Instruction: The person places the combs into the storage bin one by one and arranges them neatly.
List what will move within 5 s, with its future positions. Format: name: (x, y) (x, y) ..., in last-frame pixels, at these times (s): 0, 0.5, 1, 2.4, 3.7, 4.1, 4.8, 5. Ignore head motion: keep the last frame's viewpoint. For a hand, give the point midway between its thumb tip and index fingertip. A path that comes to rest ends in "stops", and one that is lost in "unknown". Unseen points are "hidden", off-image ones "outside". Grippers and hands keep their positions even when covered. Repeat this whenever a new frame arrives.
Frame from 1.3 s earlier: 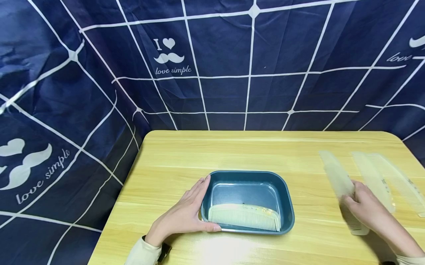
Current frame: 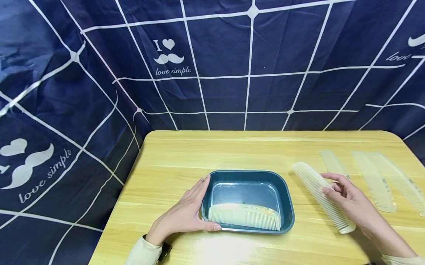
pale translucent comb: (323, 197) (318, 195) (310, 194) (277, 194) (249, 198) (246, 206) (243, 213) (243, 213)
right hand: (329, 183) (323, 180) (314, 179) (283, 182) (254, 190) (249, 197) (247, 202) (246, 203)

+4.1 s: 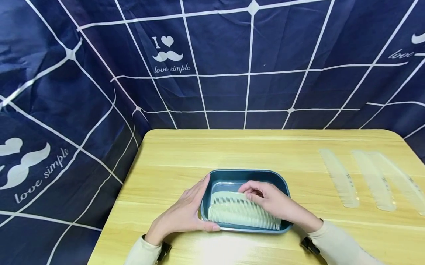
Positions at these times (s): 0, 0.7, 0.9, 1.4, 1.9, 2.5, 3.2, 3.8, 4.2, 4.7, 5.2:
pale translucent comb: (246, 206) (243, 213) stops
right hand: (249, 197) (247, 201) (246, 202) (247, 201) (251, 192) (263, 184) (285, 175) (303, 174) (316, 173) (329, 172) (339, 172)

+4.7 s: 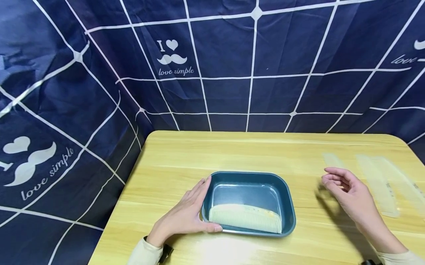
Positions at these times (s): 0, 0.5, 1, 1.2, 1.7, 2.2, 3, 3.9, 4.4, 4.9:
pale translucent comb: (335, 162) (335, 162) (335, 162) (335, 162) (335, 162) (337, 179) (336, 178) (312, 174) (308, 178) (300, 178)
right hand: (331, 176) (341, 176) (351, 176) (352, 177) (354, 180) (356, 185) (352, 184) (334, 181) (329, 184) (321, 184)

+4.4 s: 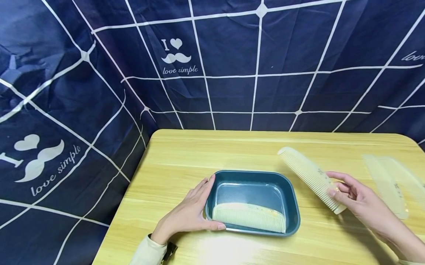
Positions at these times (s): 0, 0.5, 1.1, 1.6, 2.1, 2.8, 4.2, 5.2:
pale translucent comb: (313, 179) (304, 180) (289, 181) (275, 185) (267, 189) (253, 197) (248, 216) (250, 216)
right hand: (334, 184) (326, 184) (311, 184) (297, 186) (289, 188) (274, 194) (264, 210) (269, 201)

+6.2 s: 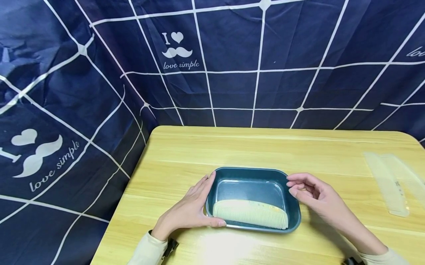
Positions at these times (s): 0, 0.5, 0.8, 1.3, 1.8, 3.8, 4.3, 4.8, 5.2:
pale translucent comb: (388, 184) (388, 184) (388, 184) (388, 184) (388, 184) hidden hidden (364, 180) (356, 180)
right hand: (297, 186) (311, 182) (323, 181) (342, 181) (355, 180) unknown

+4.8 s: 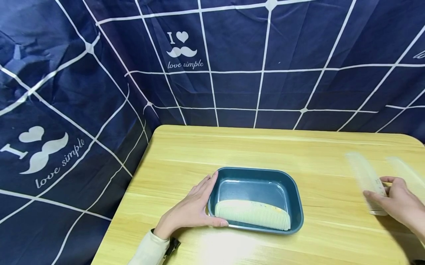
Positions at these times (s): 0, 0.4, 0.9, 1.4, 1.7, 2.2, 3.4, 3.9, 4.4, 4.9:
pale translucent comb: (369, 183) (361, 182) (343, 183) (331, 182) (324, 181) (314, 180) (280, 192) (271, 195) (258, 204) (254, 210)
right hand: (385, 184) (380, 183) (361, 184) (350, 184) (344, 183) (333, 180) (298, 189) (286, 192) (273, 198) (267, 201)

